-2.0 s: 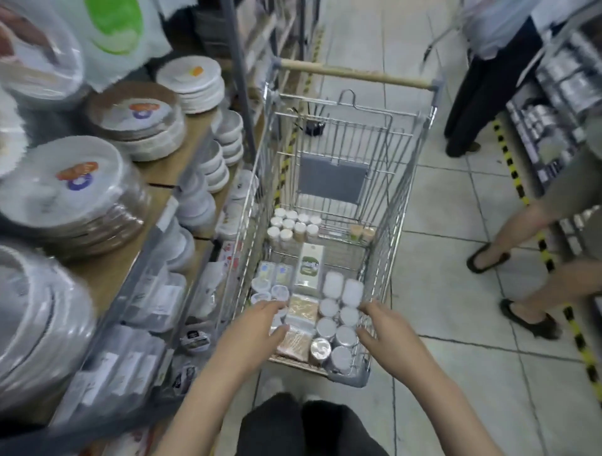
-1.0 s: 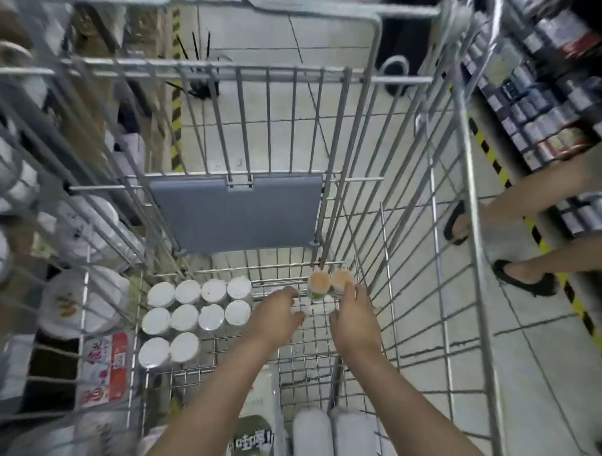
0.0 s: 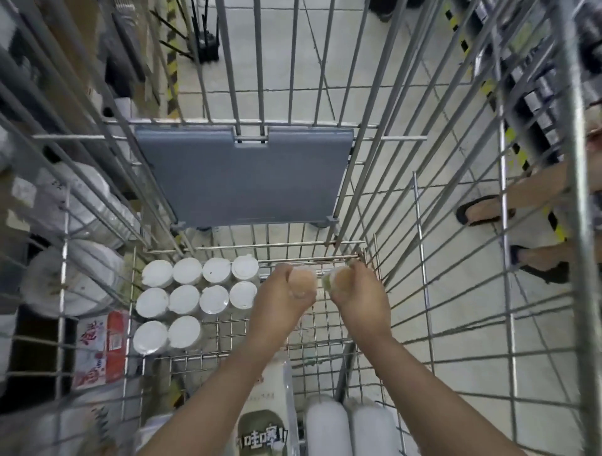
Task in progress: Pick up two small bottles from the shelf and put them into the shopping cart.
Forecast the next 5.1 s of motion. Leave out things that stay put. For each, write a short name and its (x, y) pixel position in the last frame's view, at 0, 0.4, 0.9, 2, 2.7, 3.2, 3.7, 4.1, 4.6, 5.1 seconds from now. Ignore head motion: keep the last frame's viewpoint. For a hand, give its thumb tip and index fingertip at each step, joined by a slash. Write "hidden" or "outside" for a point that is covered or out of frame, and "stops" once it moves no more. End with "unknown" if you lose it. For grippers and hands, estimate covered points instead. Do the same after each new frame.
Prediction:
toothpick bottle with orange top and green label: (302, 282) (229, 365) hidden hidden hidden hidden hidden hidden hidden hidden
toothpick bottle with orange top and green label: (340, 280) (376, 357) hidden hidden hidden hidden hidden hidden hidden hidden
left hand: (313, 290)/(302, 276) (238, 384)/(216, 351) unknown
right hand: (333, 281)/(345, 266) (353, 396)/(380, 336) unknown

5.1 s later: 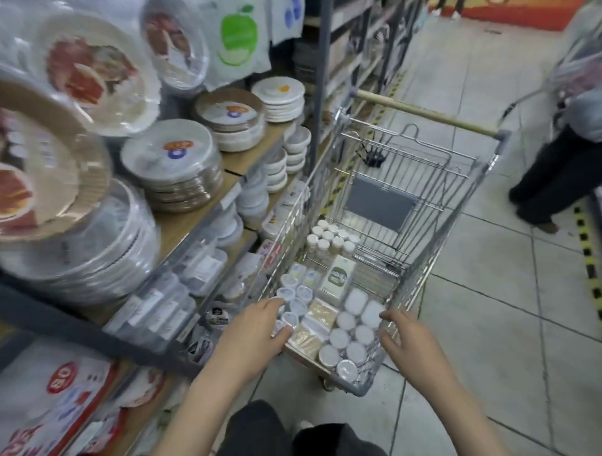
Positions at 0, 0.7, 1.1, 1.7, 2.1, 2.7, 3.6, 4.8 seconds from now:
white-lidded toothpick bottle: (311, 243) (311, 243) (311, 243) (314, 242) (318, 245) (325, 226) (225, 292) outside
white-lidded toothpick bottle: (324, 247) (324, 247) (324, 247) (323, 246) (327, 246) (349, 230) (302, 295) outside
left hand: (295, 316)/(289, 286) (310, 247)/(309, 241) (317, 240)/(318, 235) (314, 250)/(315, 242) (319, 249)/(318, 239) (331, 233)/(325, 218) (231, 286)/(225, 269) unknown
right hand: (380, 327)/(377, 310) (341, 250)/(344, 242) (329, 248)/(332, 240) (322, 249)/(327, 241) (327, 247)/(330, 239) (345, 238)/(347, 223) (297, 286)/(294, 272) outside

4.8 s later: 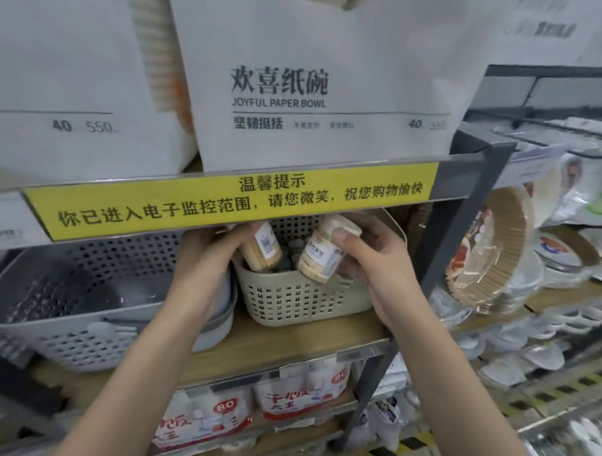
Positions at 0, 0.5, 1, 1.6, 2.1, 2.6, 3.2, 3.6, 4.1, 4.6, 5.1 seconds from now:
white-lidded toothpick bottle: (327, 248) (301, 232) (287, 231) (280, 230) stops
left hand: (259, 221)/(250, 206) (283, 243)/(277, 214) (268, 239)/(264, 220) (255, 230)/(249, 212) (259, 232)/(248, 216) (254, 239)/(250, 211) outside/(497, 437) outside outside outside outside
right hand: (331, 235)/(338, 218) (292, 228)/(299, 207) (284, 232)/(282, 214) (276, 233)/(275, 210) (280, 239)/(276, 219) (300, 237)/(301, 219) outside outside outside outside outside

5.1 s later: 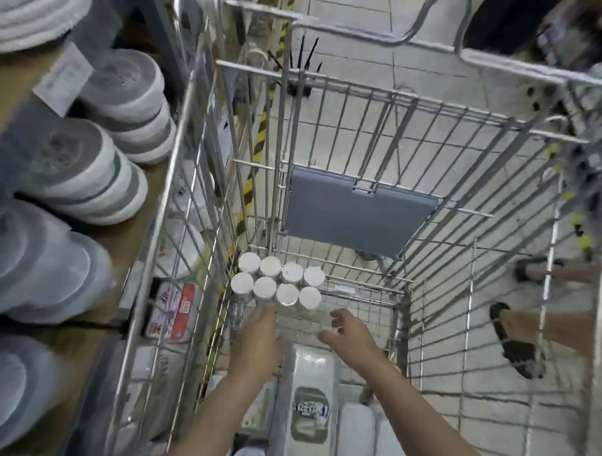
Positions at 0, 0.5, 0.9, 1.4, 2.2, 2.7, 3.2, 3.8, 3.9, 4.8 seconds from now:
white-lidded toothpick bottle: (287, 295) (291, 296) (296, 303) (291, 393) hidden hidden hidden hidden hidden hidden
white-lidded toothpick bottle: (309, 299) (309, 301) (326, 307) (425, 404) hidden hidden hidden hidden hidden hidden
left hand: (286, 326)/(283, 302) (286, 299)/(286, 271) (301, 319)/(291, 289) (332, 433)/(293, 374) unknown
right hand: (316, 331)/(327, 312) (297, 307)/(309, 287) (316, 317)/(324, 292) outside/(406, 368) unknown

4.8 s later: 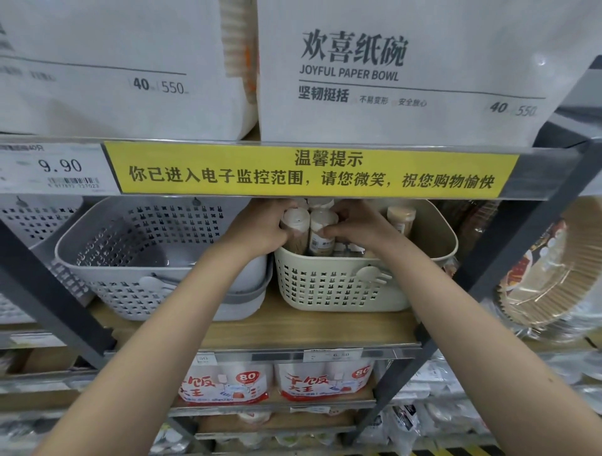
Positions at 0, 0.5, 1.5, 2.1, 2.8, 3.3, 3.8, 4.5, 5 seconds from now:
left hand: (297, 233)/(298, 206) (296, 225)/(289, 206) outside/(392, 447) outside outside outside outside outside outside
right hand: (317, 235)/(332, 230) (324, 234)/(337, 232) outside outside outside outside outside outside outside

